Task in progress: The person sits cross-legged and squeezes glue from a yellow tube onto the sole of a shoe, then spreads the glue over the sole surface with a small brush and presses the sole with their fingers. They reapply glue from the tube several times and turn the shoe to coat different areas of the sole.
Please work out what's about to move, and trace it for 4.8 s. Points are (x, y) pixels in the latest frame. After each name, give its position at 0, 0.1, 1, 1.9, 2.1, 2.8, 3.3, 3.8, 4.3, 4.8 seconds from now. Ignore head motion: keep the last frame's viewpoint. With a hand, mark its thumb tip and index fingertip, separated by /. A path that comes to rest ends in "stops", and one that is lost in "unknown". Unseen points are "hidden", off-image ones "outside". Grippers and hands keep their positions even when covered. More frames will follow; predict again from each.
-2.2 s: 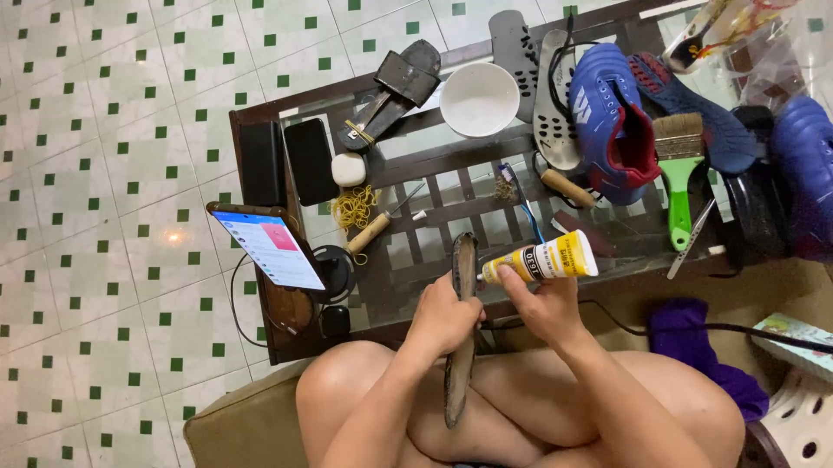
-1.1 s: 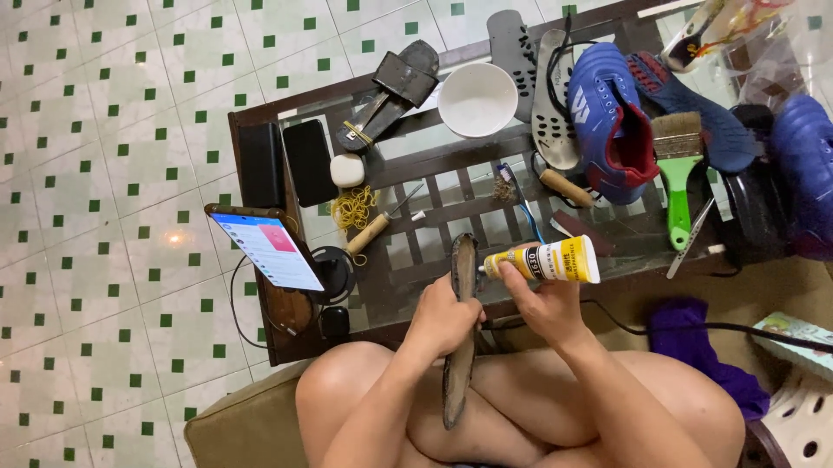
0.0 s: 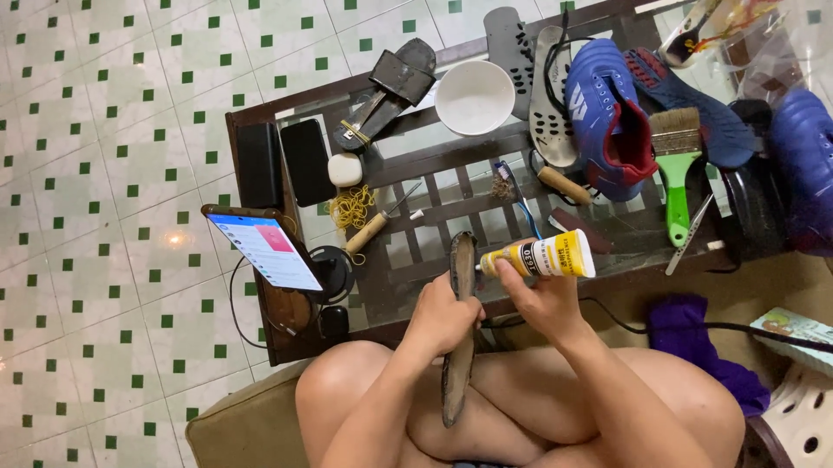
yellow and white glue tube: (539, 257) (539, 256) (543, 255) (545, 257) (541, 262) (539, 268) (532, 277) (534, 271) (542, 262) (536, 269)
left hand: (474, 308)/(478, 312) (473, 308)/(479, 313) (470, 306)/(481, 318) (478, 311)/(485, 322) (474, 311)/(482, 321) (474, 313)/(482, 323) (469, 309)/(465, 285) (472, 309)/(459, 278) (472, 308)/(466, 287) (475, 310)/(462, 282)
right hand: (489, 269)/(507, 258) (490, 263)/(509, 252) (495, 259)/(504, 254) (496, 258)/(507, 249) (492, 271)/(509, 265) (494, 276)/(505, 272) (482, 288)/(496, 282) (486, 280)/(498, 269) (496, 268)/(503, 263) (487, 281)/(496, 273)

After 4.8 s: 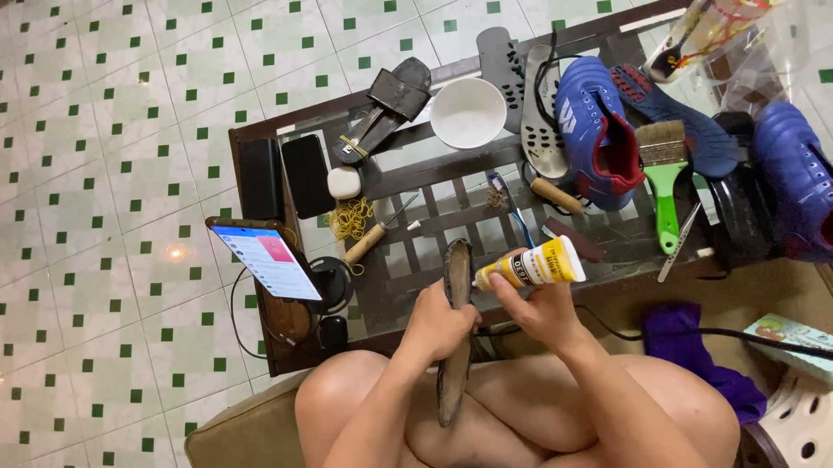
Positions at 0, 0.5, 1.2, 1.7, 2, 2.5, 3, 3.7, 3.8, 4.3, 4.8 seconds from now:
worn brown sandal sole with black edge: (454, 333) (455, 333) (450, 326) (428, 306) (426, 301) (438, 311) (451, 311) (423, 298) (418, 298) (417, 301) (439, 299)
yellow and white glue tube: (531, 268) (531, 271) (557, 235) (488, 243) (465, 251) (465, 248) (465, 248) (465, 248) (465, 248) (465, 247) (535, 210)
blue and white toothbrush: (513, 211) (513, 211) (513, 211) (513, 211) (513, 211) (513, 211) (513, 211) (501, 241) (526, 233) (462, 277) (540, 234)
left hand: (473, 311)/(461, 284) (469, 312)/(462, 292) (471, 309)/(469, 304) (450, 282)/(435, 274) (447, 283)/(430, 263) (461, 292)/(450, 256) (477, 305)/(466, 255) (445, 270)/(422, 246) (436, 267)/(403, 246) (417, 271)/(393, 250) (444, 273)/(416, 248)
right hand: (485, 282)/(493, 274) (488, 287)/(500, 280) (539, 229)/(539, 240) (491, 260)/(496, 241) (481, 261)/(479, 252) (483, 280)/(465, 267) (475, 279)/(484, 293) (515, 249)/(531, 253) (521, 247)/(536, 251) (478, 278)/(490, 248) (540, 244)/(563, 224)

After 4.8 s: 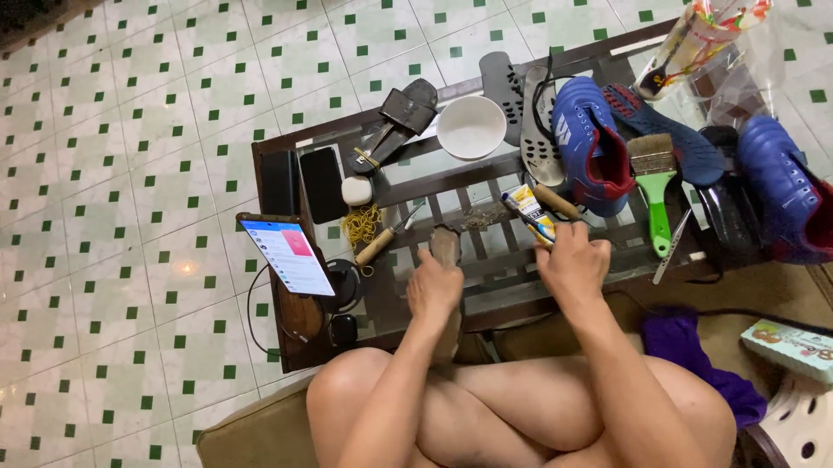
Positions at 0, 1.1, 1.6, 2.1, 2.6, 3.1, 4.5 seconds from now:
yellow and white glue tube: (531, 214) (537, 220) (537, 220) (537, 220) (537, 220) (537, 220) (529, 238)
blue and white toothbrush: (536, 229) (610, 207) (803, 363) (717, 338) (744, 341) (739, 328) (572, 240)
small white glue cap: (420, 227) (420, 227) (416, 231) (426, 228) (431, 269) (433, 269) (462, 263)
left hand: (446, 274)/(420, 252) (417, 231)/(410, 235) (410, 234)/(403, 233) (420, 230)/(416, 234) (427, 272)/(422, 270) (431, 272)/(427, 271) (462, 267)/(458, 269)
right hand: (537, 251)/(557, 231) (601, 240)/(583, 233) (770, 409)/(753, 401) (699, 362)/(689, 349) (733, 376)/(716, 360) (728, 357)/(716, 351) (536, 250)/(534, 252)

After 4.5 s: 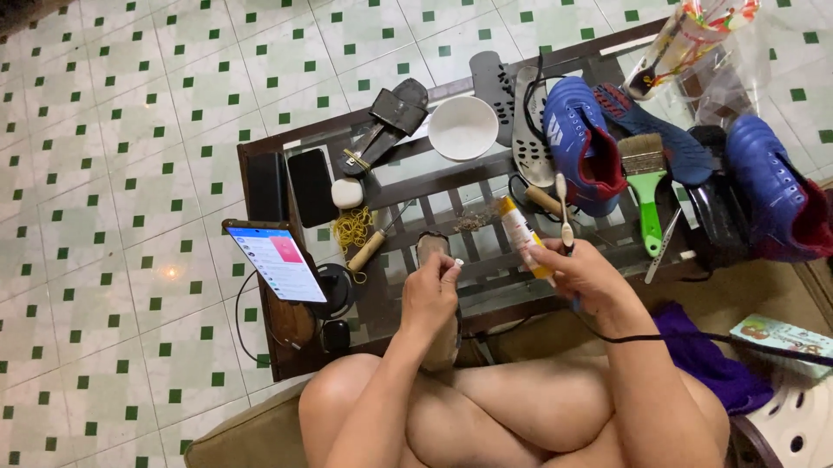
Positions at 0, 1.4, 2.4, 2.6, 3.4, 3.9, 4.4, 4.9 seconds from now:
blue and white toothbrush: (568, 241) (552, 258) (553, 258) (552, 258) (552, 258) (554, 255) (547, 258) (549, 261)
small white glue cap: (458, 264) (495, 291) (494, 293) (494, 292) (492, 292) (493, 291) (489, 281) (487, 277)
left hand: (456, 268)/(453, 270) (497, 291)/(494, 294) (496, 290)/(490, 296) (494, 292)/(490, 297) (495, 290)/(491, 295) (494, 290)/(488, 296) (502, 289)/(485, 277) (481, 271)/(482, 288)
right hand: (531, 250)/(529, 251) (536, 241)/(513, 263) (536, 240)/(511, 264) (534, 242)/(512, 265) (532, 243)/(513, 266) (520, 247)/(520, 265) stops

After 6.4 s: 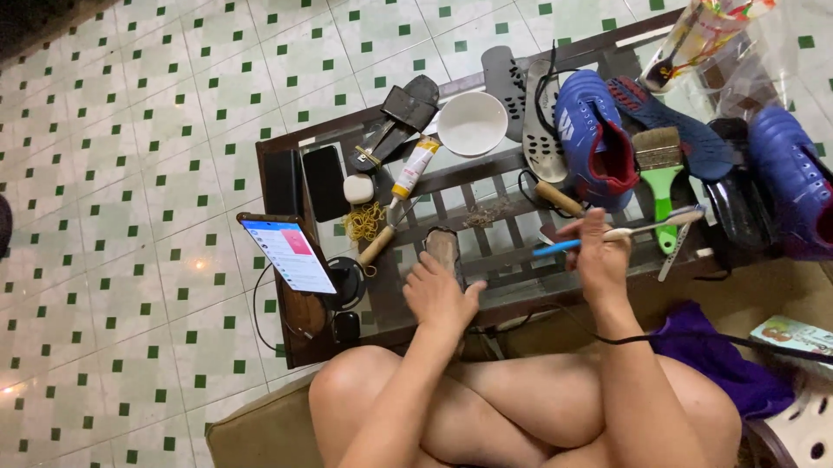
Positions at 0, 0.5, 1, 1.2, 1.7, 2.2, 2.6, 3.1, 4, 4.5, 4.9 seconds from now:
blue and white toothbrush: (618, 233) (535, 284) (524, 303) (514, 317) (519, 311) (538, 293) (534, 290) (532, 288) (526, 297) (526, 297) (535, 294)
left hand: (481, 287)/(422, 257) (464, 309)/(430, 269) (461, 306)/(434, 274) (460, 304)/(433, 269) (461, 306)/(433, 272) (481, 286)/(441, 253) (476, 274)/(453, 257) (467, 268)/(450, 256) (350, 278)/(267, 295) (428, 298)/(384, 312) (471, 304)/(444, 256)
right hand: (601, 209)/(561, 233) (494, 284)/(497, 277) (488, 281)/(486, 276) (476, 299)/(474, 296) (481, 298)/(481, 296) (498, 277)/(499, 275) (498, 273)/(497, 270) (497, 270)/(495, 267) (487, 283)/(487, 281) (489, 284)/(488, 279) (495, 276)/(494, 275)

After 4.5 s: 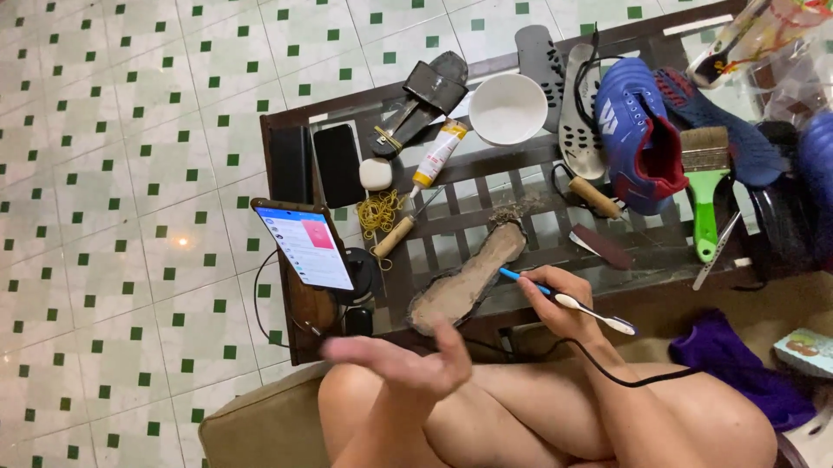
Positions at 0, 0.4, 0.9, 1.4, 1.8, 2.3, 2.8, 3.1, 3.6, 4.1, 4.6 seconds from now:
worn brown sandal sole with black edge: (469, 278) (471, 274) (474, 272) (474, 273) (474, 274) (473, 272) (473, 274) (473, 273) (470, 272) (491, 280) (493, 299)
blue and white toothbrush: (566, 300) (574, 297) (561, 311) (567, 304) (555, 320) (564, 308) (558, 316) (560, 313) (592, 244) (561, 256) (562, 261)
left hand: (461, 298)/(422, 316) (502, 304)/(476, 251) (493, 294)/(472, 253) (493, 295)/(473, 254) (491, 294)/(472, 254) (492, 294)/(471, 254) (491, 295)/(471, 255) (492, 296)/(471, 256) (522, 279)/(490, 230) (534, 275)/(504, 245) (531, 276)/(518, 262)
right hand: (524, 284)/(524, 279) (531, 276)/(530, 274) (519, 287)/(518, 285) (527, 278)/(526, 276) (515, 294)/(514, 294) (525, 281)/(524, 280) (519, 289)/(517, 290) (522, 283)/(522, 283) (584, 255)/(572, 246) (537, 270)/(527, 262) (534, 275)/(537, 288)

